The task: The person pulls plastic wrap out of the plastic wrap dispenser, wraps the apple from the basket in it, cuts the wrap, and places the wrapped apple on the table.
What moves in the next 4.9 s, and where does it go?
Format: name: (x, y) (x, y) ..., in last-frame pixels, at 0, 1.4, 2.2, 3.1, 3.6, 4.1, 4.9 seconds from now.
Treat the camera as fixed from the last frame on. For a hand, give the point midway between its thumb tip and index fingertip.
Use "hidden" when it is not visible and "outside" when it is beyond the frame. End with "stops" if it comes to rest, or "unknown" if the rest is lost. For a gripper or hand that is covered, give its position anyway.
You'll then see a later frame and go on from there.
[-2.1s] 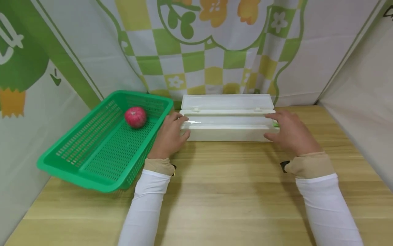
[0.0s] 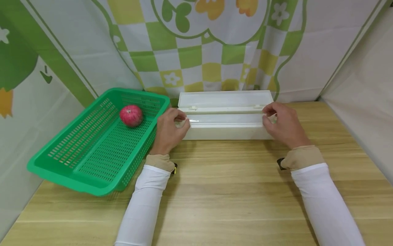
left hand: (182, 118) (179, 116) (177, 114) (177, 111) (176, 110) (175, 108) (173, 105)
right hand: (256, 114) (260, 112) (261, 110) (263, 108) (264, 106) (265, 104) (268, 102)

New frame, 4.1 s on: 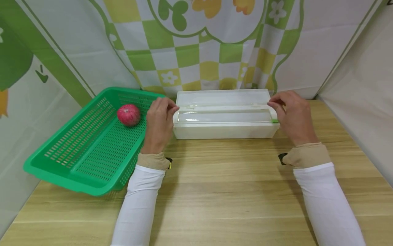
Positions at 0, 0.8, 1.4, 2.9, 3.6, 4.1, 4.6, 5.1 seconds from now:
clear plastic wrap sheet: (223, 114) (224, 112) (224, 111) (225, 106) (227, 105) (227, 103) (228, 101) (230, 100)
left hand: (173, 108) (171, 104) (170, 103) (166, 99) (163, 99) (159, 97) (155, 93) (150, 90)
right hand: (263, 103) (265, 100) (268, 98) (276, 91) (283, 92) (288, 87) (294, 82) (302, 77)

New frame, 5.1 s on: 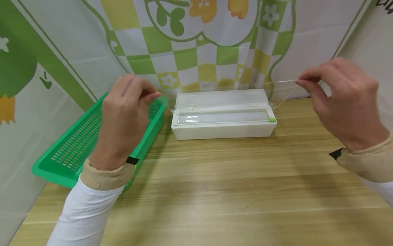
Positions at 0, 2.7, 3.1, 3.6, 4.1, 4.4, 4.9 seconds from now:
clear plastic wrap sheet: (226, 102) (227, 108) (227, 155) (225, 180) stops
left hand: (151, 95) (131, 110) (146, 193) (162, 231) (171, 227) (166, 227) (166, 225)

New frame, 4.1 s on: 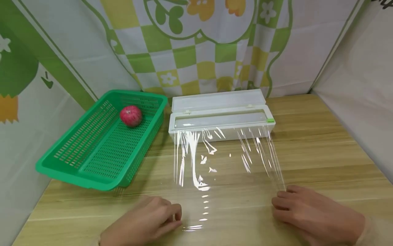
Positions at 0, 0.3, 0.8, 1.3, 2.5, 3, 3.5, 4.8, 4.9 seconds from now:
clear plastic wrap sheet: (227, 174) (226, 174) (227, 175) (226, 175) (224, 167) (224, 161) stops
left hand: (172, 221) (168, 221) (167, 220) (179, 169) (170, 130) (171, 123) (172, 122) (125, 111) (123, 112)
right hand: (277, 217) (270, 221) (272, 226) (266, 176) (262, 123) (261, 119) stops

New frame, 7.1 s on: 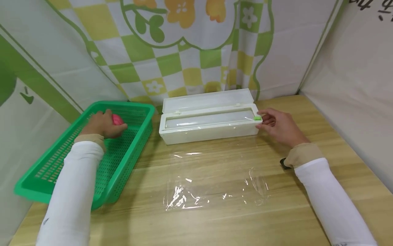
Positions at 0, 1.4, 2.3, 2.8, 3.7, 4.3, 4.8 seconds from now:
red apple: (114, 124) (144, 143) (211, 180) (218, 185) stops
left hand: (115, 121) (145, 144) (210, 178) (218, 183) (214, 185) (210, 186) (211, 187)
right hand: (250, 121) (250, 121) (249, 120) (249, 120) (253, 119) (258, 168) (259, 198)

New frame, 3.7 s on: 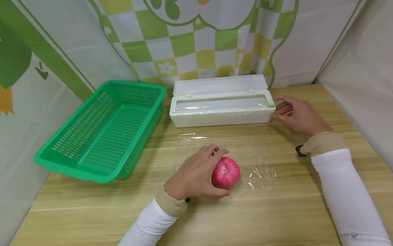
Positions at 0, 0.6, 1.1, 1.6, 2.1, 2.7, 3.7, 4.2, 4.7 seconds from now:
clear plastic wrap sheet: (225, 150) (225, 150) (226, 149) (226, 149) (224, 149) (216, 144) (215, 143) (214, 144) (210, 149)
left hand: (223, 171) (220, 171) (220, 172) (220, 172) (220, 172) (220, 172) (218, 170) (214, 173) (171, 181)
right hand: (266, 107) (269, 157) (268, 185) (268, 177) (252, 162) (223, 158) (220, 169) (219, 176) (219, 174)

